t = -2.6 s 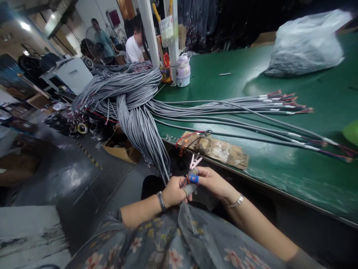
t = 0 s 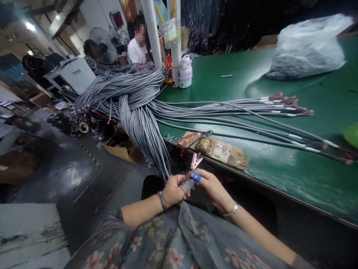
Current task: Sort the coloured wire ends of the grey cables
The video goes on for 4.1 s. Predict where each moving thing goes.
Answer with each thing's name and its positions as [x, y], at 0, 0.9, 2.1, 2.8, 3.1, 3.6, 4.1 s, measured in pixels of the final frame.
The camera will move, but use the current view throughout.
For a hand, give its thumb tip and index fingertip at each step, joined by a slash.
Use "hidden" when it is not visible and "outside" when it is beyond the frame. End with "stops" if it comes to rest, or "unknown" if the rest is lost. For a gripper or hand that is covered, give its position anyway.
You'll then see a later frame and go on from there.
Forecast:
grey cable with coloured wire ends: [186, 180] [185, 172] [185, 171] [183, 174] [184, 183] hidden hidden
left hand: [197, 181]/[192, 188] [195, 170]/[192, 180] [194, 169]/[193, 181] [191, 173]/[189, 185] [194, 180]/[199, 183] [185, 172]/[193, 171] [191, 181]/[192, 172]
right hand: [190, 174]/[190, 178] [199, 154]/[191, 160] [198, 154]/[194, 159] [203, 159]/[199, 164] [207, 165]/[205, 168] [187, 192]/[189, 193] [179, 191]/[182, 190]

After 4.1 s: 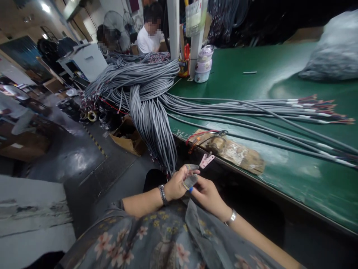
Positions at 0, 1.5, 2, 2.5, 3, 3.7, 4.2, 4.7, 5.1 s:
grey cable with coloured wire ends: hidden [188, 172] [188, 176] [194, 178] [196, 176] [196, 175] stops
left hand: [198, 179]/[199, 170] [195, 172]/[191, 178] [197, 177]/[188, 184] [199, 175]/[191, 182] [208, 175]/[197, 183] [201, 173]/[194, 179] [201, 171]/[194, 177] [198, 173]/[191, 180] [202, 170]/[194, 176]
right hand: [185, 186]/[187, 186] [193, 179]/[193, 183] [193, 174]/[193, 175] [214, 156]/[202, 162] [209, 151]/[200, 158] [212, 152]/[199, 158] [210, 149]/[200, 158] [213, 152]/[200, 156] [209, 153]/[200, 158]

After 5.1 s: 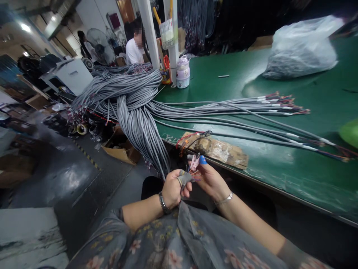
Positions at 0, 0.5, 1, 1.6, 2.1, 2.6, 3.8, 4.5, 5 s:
grey cable with coloured wire ends: [188, 176] [185, 179] [185, 184] [183, 179] [184, 181] [185, 181] [185, 180] [188, 177] [187, 178]
left hand: [193, 173]/[187, 180] [190, 177]/[185, 183] [200, 188]/[191, 192] [191, 179]/[187, 187] [189, 178]/[187, 187] [193, 180]/[188, 189] [193, 179]/[188, 189] [196, 175]/[191, 182] [195, 177]/[190, 185]
right hand: [197, 156]/[191, 161] [204, 158]/[190, 164] [188, 181]/[188, 181] [189, 178]/[189, 179] [194, 175]/[192, 174] [189, 181]/[190, 176] [191, 176]/[193, 179] [199, 155]/[191, 163] [205, 154]/[191, 162]

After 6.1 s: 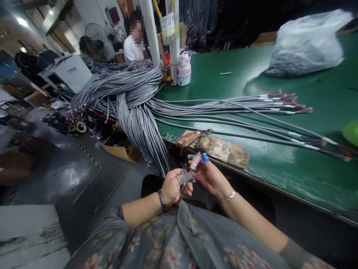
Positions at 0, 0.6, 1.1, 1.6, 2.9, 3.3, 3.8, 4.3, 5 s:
right hand: [201, 153]/[193, 159] [200, 154]/[191, 159] [200, 153]/[192, 157] [194, 169]/[190, 172] [199, 159]/[193, 166] [203, 154]/[191, 162] [198, 161]/[191, 170] [194, 173]/[193, 176] [191, 172]/[195, 177]

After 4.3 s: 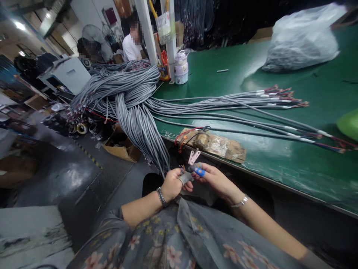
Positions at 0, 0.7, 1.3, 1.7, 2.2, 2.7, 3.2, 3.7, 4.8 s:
right hand: [192, 170]/[191, 172] [190, 169]/[194, 174] [198, 152]/[189, 158] [198, 150]/[189, 156] [197, 152]/[190, 159] [186, 170]/[189, 173] [187, 169]/[188, 172] [185, 169]/[189, 171] [196, 149]/[190, 159]

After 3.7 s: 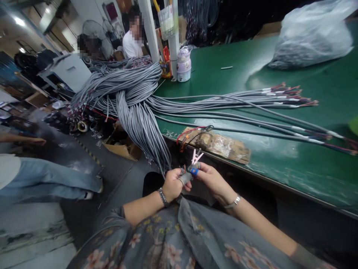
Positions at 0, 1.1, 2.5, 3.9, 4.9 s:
right hand: [187, 169]/[191, 171] [199, 149]/[192, 159] [199, 149]/[192, 153] [186, 170]/[188, 172] [199, 151]/[194, 159]

